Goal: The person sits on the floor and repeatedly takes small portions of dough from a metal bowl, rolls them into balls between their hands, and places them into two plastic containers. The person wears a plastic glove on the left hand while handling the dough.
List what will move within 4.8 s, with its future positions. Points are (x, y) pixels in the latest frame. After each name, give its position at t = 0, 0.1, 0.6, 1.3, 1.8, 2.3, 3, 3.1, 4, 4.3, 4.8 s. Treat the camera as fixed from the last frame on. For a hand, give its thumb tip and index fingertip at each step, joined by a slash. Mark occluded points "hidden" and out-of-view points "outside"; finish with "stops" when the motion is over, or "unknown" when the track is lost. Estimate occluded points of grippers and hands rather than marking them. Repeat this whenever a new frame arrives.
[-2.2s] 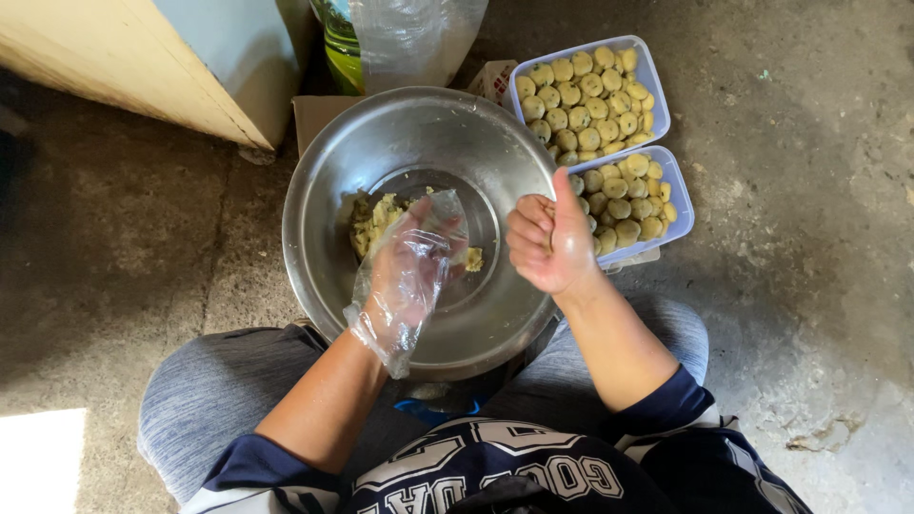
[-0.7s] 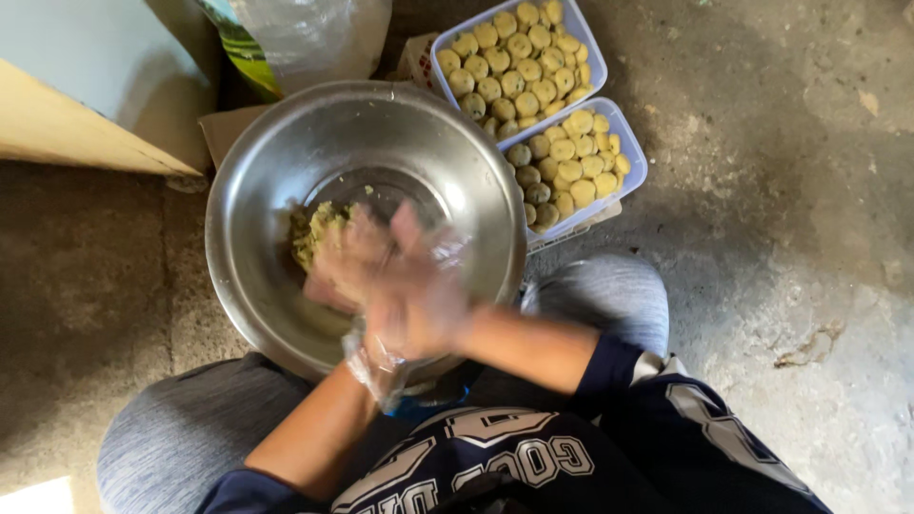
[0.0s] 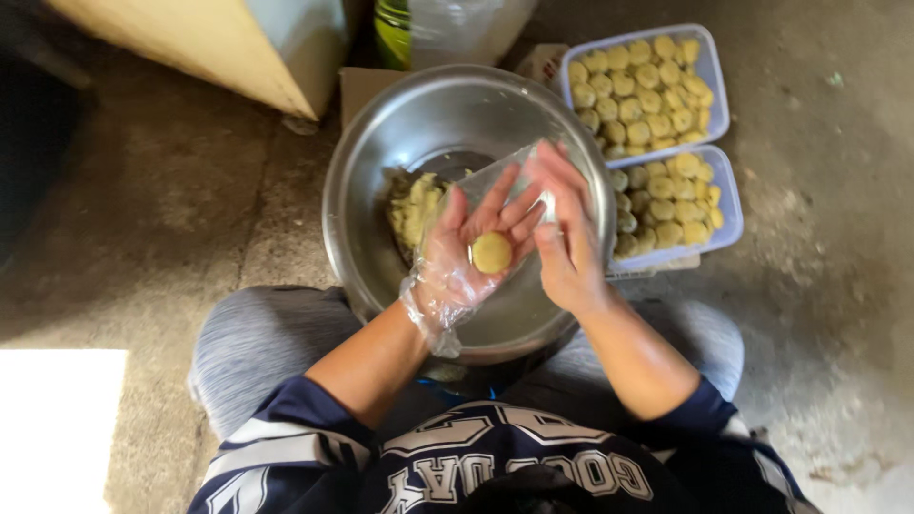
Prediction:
small yellow dough ball: (491, 253) (483, 245) (561, 187) hidden hidden hidden hidden hidden hidden hidden hidden
small yellow dough ball: (504, 245) (504, 245) (504, 245) (504, 245) (496, 249) (496, 241) (496, 225) (500, 228) (584, 195) (617, 208) hidden
left hand: (448, 190)/(513, 179) (437, 172)/(506, 158) (425, 181)/(473, 163) (418, 170)/(459, 154) (373, 160)/(421, 137) (361, 163)/(412, 136) (483, 208)/(498, 198) (485, 204)/(503, 202) (475, 202)/(500, 200) (475, 208)/(501, 208) (438, 266)/(452, 224)
right hand: (523, 245)/(517, 179) (488, 239)/(485, 207) (563, 209)/(557, 192) (671, 147)/(694, 136) (511, 250)/(508, 228) (459, 238)/(458, 213) (507, 231)/(510, 192) (512, 230)/(515, 186) (620, 170)/(592, 180) (635, 154)/(602, 196) (466, 274)/(455, 213)

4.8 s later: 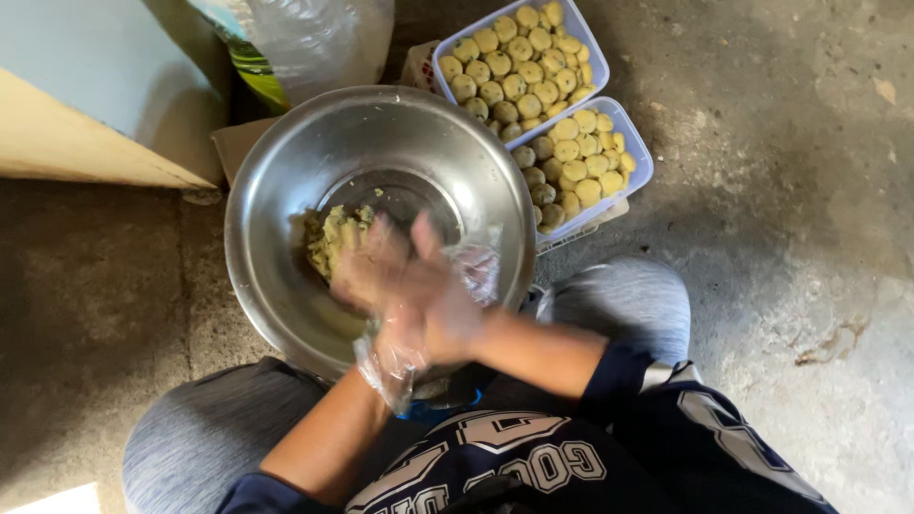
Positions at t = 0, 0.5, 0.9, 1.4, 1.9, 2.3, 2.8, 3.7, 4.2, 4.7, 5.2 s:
small yellow dough ball: hidden hidden hidden hidden (333, 328) (446, 275) hidden hidden hidden hidden hidden
small yellow dough ball: hidden hidden hidden hidden hidden hidden hidden hidden (392, 250) (411, 249) (424, 238)
left hand: (347, 310)/(351, 263) (385, 240)/(432, 205) (362, 273)/(394, 227) (375, 276)/(404, 212) (325, 225)/(396, 184) (322, 232)/(374, 202) (331, 227)/(378, 195) (262, 237)/(280, 202) (342, 238)/(338, 217) (396, 240)/(396, 223) (404, 237)/(397, 229)
right hand: (380, 307)/(348, 252) (367, 299)/(350, 242) (372, 325)/(354, 263) (370, 344)/(341, 273) (402, 283)/(385, 251) (454, 269)/(441, 241) (549, 212)/(550, 196) (401, 292)/(376, 247) (396, 251)/(387, 231) (417, 269)/(398, 217) (423, 246)/(406, 218)

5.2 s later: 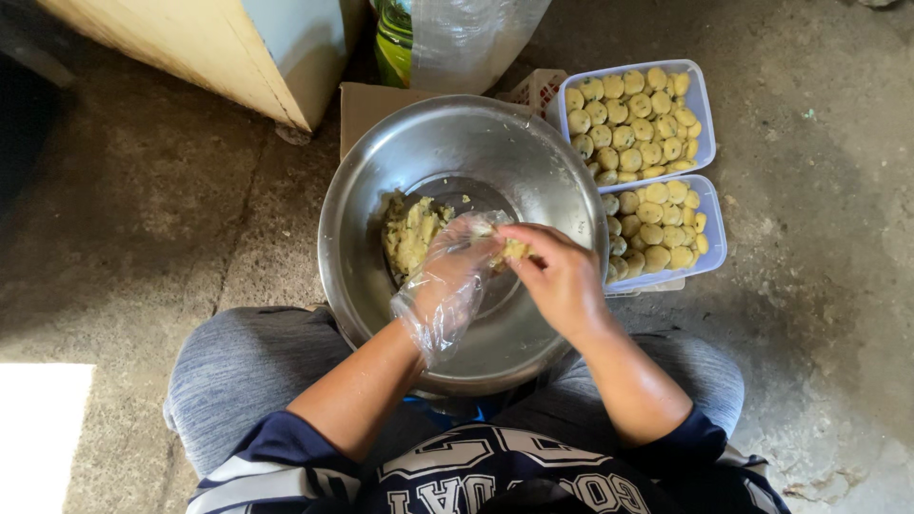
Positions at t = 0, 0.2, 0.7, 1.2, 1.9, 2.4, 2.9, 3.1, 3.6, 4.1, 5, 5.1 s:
small yellow dough ball: (514, 248) (541, 225) (568, 250) (543, 246) (508, 240) (563, 259) hidden hidden hidden hidden (480, 275) (570, 195)
left hand: (496, 241)/(490, 231) (484, 234)/(479, 218) (487, 257)/(500, 228) (494, 253)/(508, 229) (485, 241)/(481, 233) (483, 238)/(494, 228) (465, 226)/(509, 224) (409, 289)/(432, 246) (489, 248)/(524, 233) (481, 263)/(498, 220) (423, 206)/(468, 189) (422, 208)/(468, 191)
right hand: (512, 256)/(505, 225) (532, 237)/(524, 214) (567, 217)/(553, 216) (626, 181)/(597, 223) (511, 258)/(505, 223) (547, 235)/(541, 227) (554, 241)/(518, 250) (489, 316)/(463, 262) (477, 271)/(488, 212) (460, 300)/(445, 244) (508, 270)/(505, 242) (564, 224)/(568, 198)

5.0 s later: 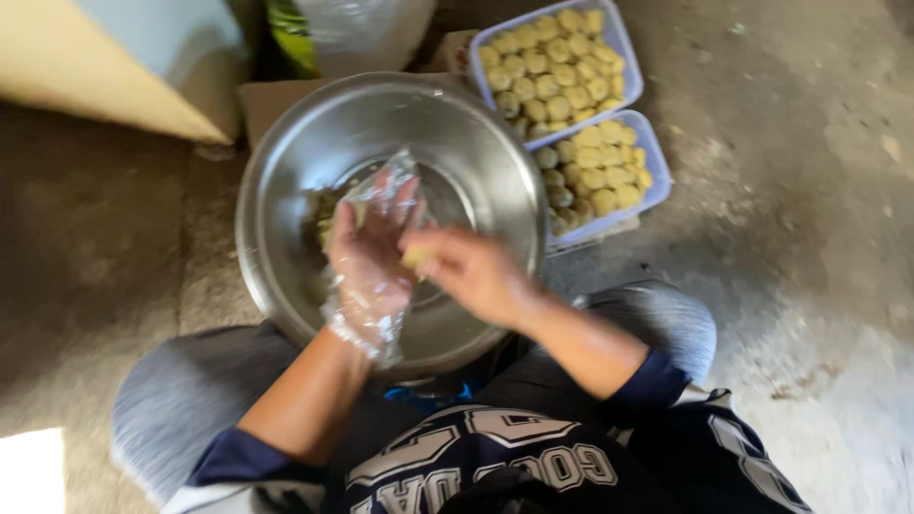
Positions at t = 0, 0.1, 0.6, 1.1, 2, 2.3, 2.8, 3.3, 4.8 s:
small yellow dough ball: (418, 256) (495, 157) hidden hidden hidden hidden hidden hidden hidden
small yellow dough ball: (441, 252) (441, 252) (441, 252) (436, 249) (440, 236) (475, 212) (495, 221) (518, 232) hidden
left hand: (341, 198)/(388, 171) (339, 200)/(388, 173) (332, 196)/(381, 168) (307, 192)/(357, 162) (432, 224)/(424, 219) (423, 222)/(430, 217) (428, 224)/(438, 219) (410, 225)/(439, 219) (413, 250)/(437, 222)
right hand: (444, 244)/(437, 217) (495, 187)/(494, 160) (553, 196)/(551, 182) (458, 247)/(446, 219) (445, 236)/(436, 203) (478, 190)/(464, 185) (535, 138)/(519, 193) (506, 164)/(491, 215) (400, 264)/(386, 200)

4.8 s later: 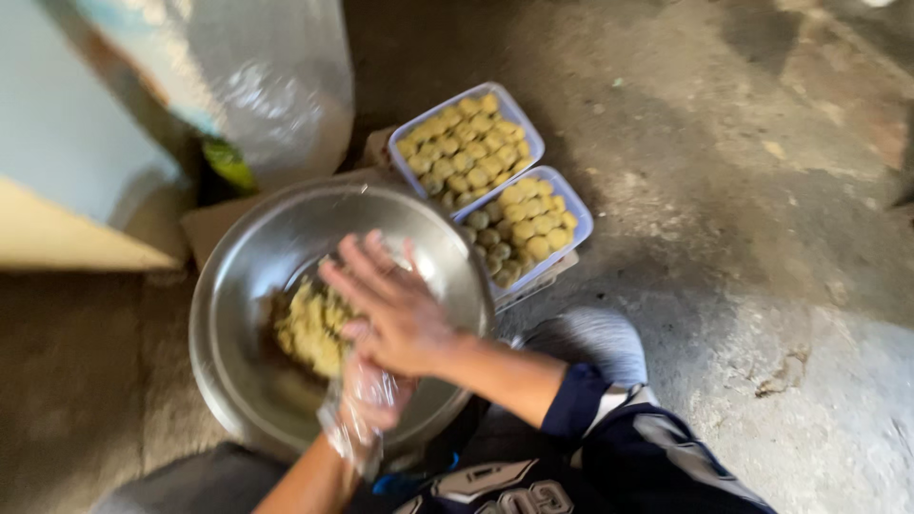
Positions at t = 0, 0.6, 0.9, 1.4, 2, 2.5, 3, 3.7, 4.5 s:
small yellow dough ball: hidden (378, 337) (349, 351) (487, 210) hidden hidden hidden hidden hidden
left hand: (366, 330)/(386, 299) (312, 294)/(370, 258) (282, 293)/(336, 254) (280, 305)/(320, 275) (269, 300)/(310, 267) (263, 306)/(309, 271) (260, 301)/(296, 263) (318, 301)/(329, 283) (379, 319)/(380, 306)
right hand: (352, 347)/(329, 291) (365, 336)/(344, 300) (360, 353)/(347, 327) (473, 220)/(475, 201) (488, 235)/(486, 232) (499, 250)/(489, 245) (435, 255)/(434, 243) (377, 329)/(366, 324) (394, 316)/(380, 300)

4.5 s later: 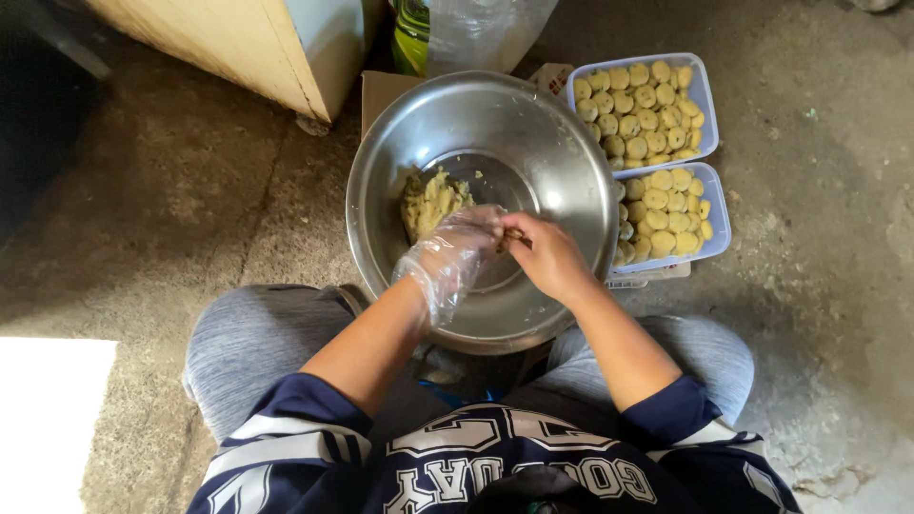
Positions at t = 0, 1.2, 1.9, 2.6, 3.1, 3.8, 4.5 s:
small yellow dough ball: (511, 237) (572, 229) (517, 217) (573, 208) hidden hidden hidden
left hand: (496, 238)/(500, 227) (504, 219)/(501, 197) (502, 218)/(500, 215) (480, 204)/(490, 189) (477, 198)/(516, 198) (495, 231)/(528, 226) (478, 248)/(491, 200)
right hand: (510, 242)/(503, 222) (579, 186)/(552, 194) (516, 221)/(502, 210) (554, 202)/(559, 205) (526, 214)/(513, 208) (475, 248)/(472, 199) (483, 277)/(464, 217)

